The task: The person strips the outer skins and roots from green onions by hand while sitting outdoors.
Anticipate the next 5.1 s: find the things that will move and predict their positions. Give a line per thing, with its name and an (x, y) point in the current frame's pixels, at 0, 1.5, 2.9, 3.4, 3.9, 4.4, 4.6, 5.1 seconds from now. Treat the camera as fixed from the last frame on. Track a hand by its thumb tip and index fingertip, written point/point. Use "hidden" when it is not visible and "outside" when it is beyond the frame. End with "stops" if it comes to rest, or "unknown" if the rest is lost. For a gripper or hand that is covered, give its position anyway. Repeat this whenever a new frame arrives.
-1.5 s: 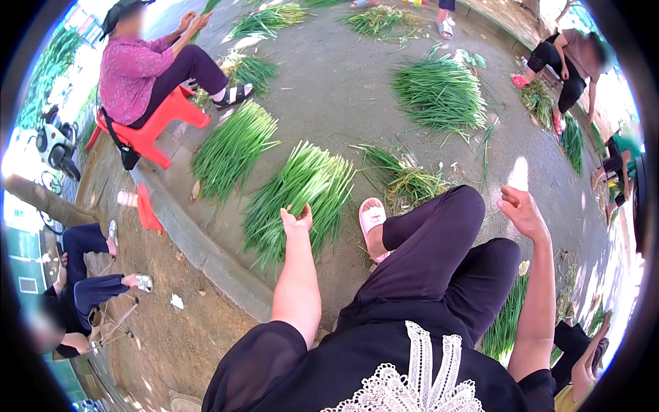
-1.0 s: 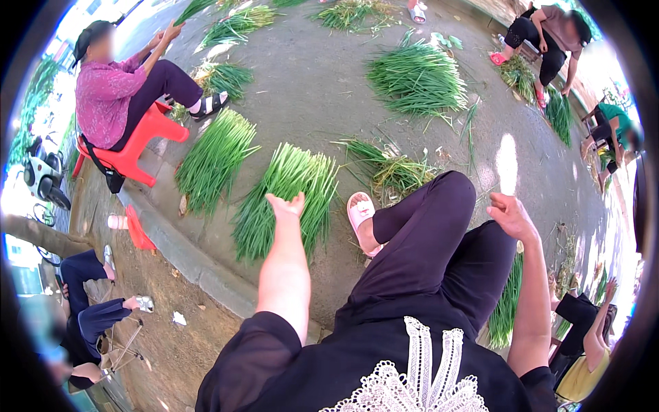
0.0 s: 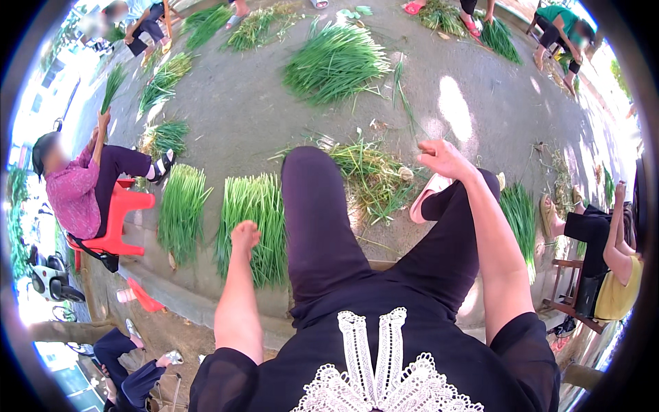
small bunch of green onions: hidden (376, 168) (371, 166) (351, 130) (362, 120) (369, 112) (362, 112) (376, 106)
left hand: (250, 222)/(252, 222) (368, 179)/(376, 164) (358, 167)/(362, 158) (355, 140)/(353, 136) (372, 103)/(373, 104) (386, 111)/(397, 115) (377, 106)/(383, 112) (383, 120)/(377, 126)
right hand: (424, 158)/(425, 153) (461, 161)/(463, 151) (449, 164)/(447, 156) (430, 158)/(429, 151) (366, 146)/(370, 128) (369, 135)/(368, 142) (382, 136)/(382, 132) (413, 97)/(409, 97)

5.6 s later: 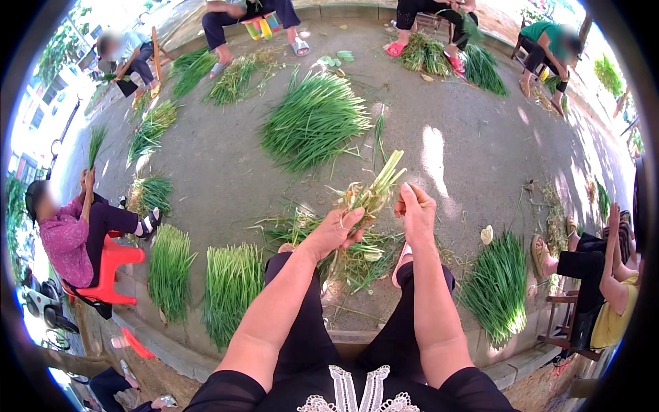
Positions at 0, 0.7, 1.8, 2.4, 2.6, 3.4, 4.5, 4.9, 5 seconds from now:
small bunch of green onions: (364, 202) (355, 201) (359, 206) (360, 204) (362, 205) (361, 206) (349, 250) (342, 263) (342, 265)
left hand: (364, 212)/(368, 219) (357, 214)/(357, 220) (361, 222)/(354, 231) (363, 220)/(356, 227) (366, 222)/(357, 231) (365, 220)/(360, 221) (350, 264)/(346, 262) (338, 270)/(342, 277) (339, 271)/(341, 277)
right hand: (405, 185)/(397, 190) (408, 183)/(402, 181) (405, 185)/(402, 179) (410, 192)/(413, 173) (391, 192)/(407, 172) (385, 191)/(380, 196) (370, 231)/(364, 235) (366, 247)/(360, 258) (366, 249)/(361, 259)

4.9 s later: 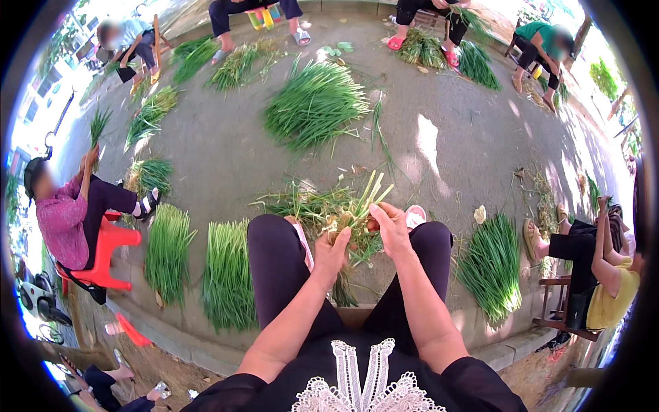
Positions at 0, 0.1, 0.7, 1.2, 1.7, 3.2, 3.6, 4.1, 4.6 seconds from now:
right hand: (373, 204)/(368, 215) (374, 206)/(368, 216) (382, 203)/(382, 192) (378, 206)/(376, 215) (381, 205)/(372, 216) (390, 205)/(384, 212) (368, 231)/(367, 239) (387, 205)/(379, 206) (386, 205)/(377, 205)

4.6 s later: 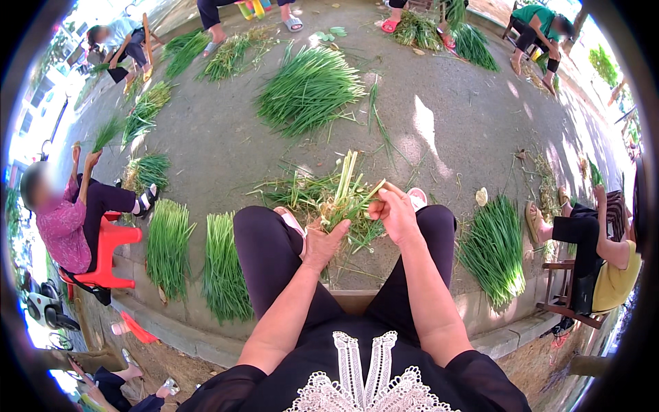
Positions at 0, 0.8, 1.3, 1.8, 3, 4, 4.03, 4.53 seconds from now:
small bunch of green onions: (342, 207) (345, 209) (343, 209) (338, 210) (348, 220) (343, 215) stops
left hand: (347, 221)/(343, 213) (351, 226)/(347, 216) (350, 224)/(346, 217) (347, 222)/(344, 216) (355, 229)/(353, 235) (353, 227)/(350, 226) stops
right hand: (384, 187)/(375, 187) (382, 187)/(376, 186) (375, 203)/(373, 211) (377, 189)/(370, 198) (367, 201)/(373, 215) (366, 206)/(373, 191) (365, 208)/(371, 193) (381, 191)/(381, 192)

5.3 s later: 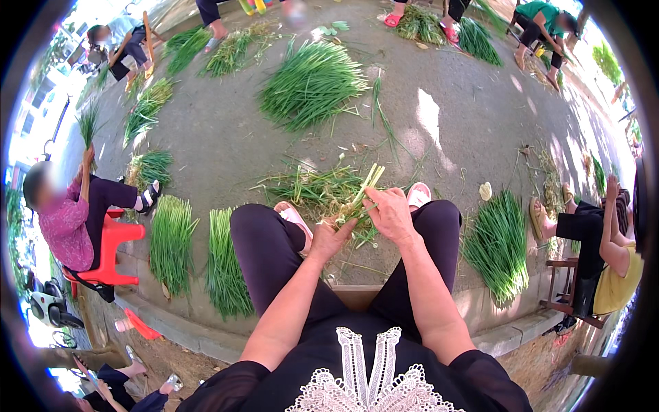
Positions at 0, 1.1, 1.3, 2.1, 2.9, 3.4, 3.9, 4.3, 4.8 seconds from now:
right hand: (369, 203)/(369, 194) (376, 195)/(379, 203) (378, 195)/(379, 204) (412, 176)/(413, 169) (390, 188)/(393, 173) (391, 189)/(397, 174) (396, 189)/(400, 171) (398, 179)/(404, 169) (387, 188)/(389, 195)

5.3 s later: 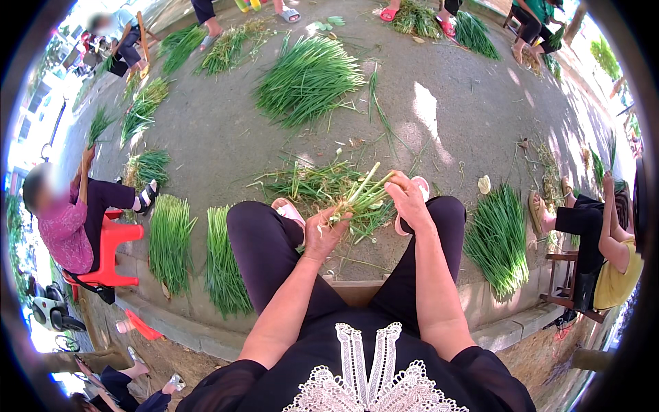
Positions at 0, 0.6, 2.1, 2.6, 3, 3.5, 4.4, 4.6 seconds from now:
small bunch of green onions: (348, 203) (349, 204) (320, 217) (319, 210) (321, 213) (321, 211) (329, 220) (331, 221)
left hand: (348, 215)/(345, 206) (351, 219)/(347, 211) (326, 225)/(328, 221) (319, 213)/(324, 215) (320, 215)/(327, 222) (320, 215)/(323, 219) (341, 225)/(341, 223) (345, 228)/(346, 226)
right hand: (388, 186)/(387, 189) (389, 187)/(389, 186) (367, 192)/(366, 203) (414, 167)/(406, 169) (349, 202)/(353, 212) (372, 191)/(368, 191) (346, 218)/(350, 211) (342, 224)/(346, 222)

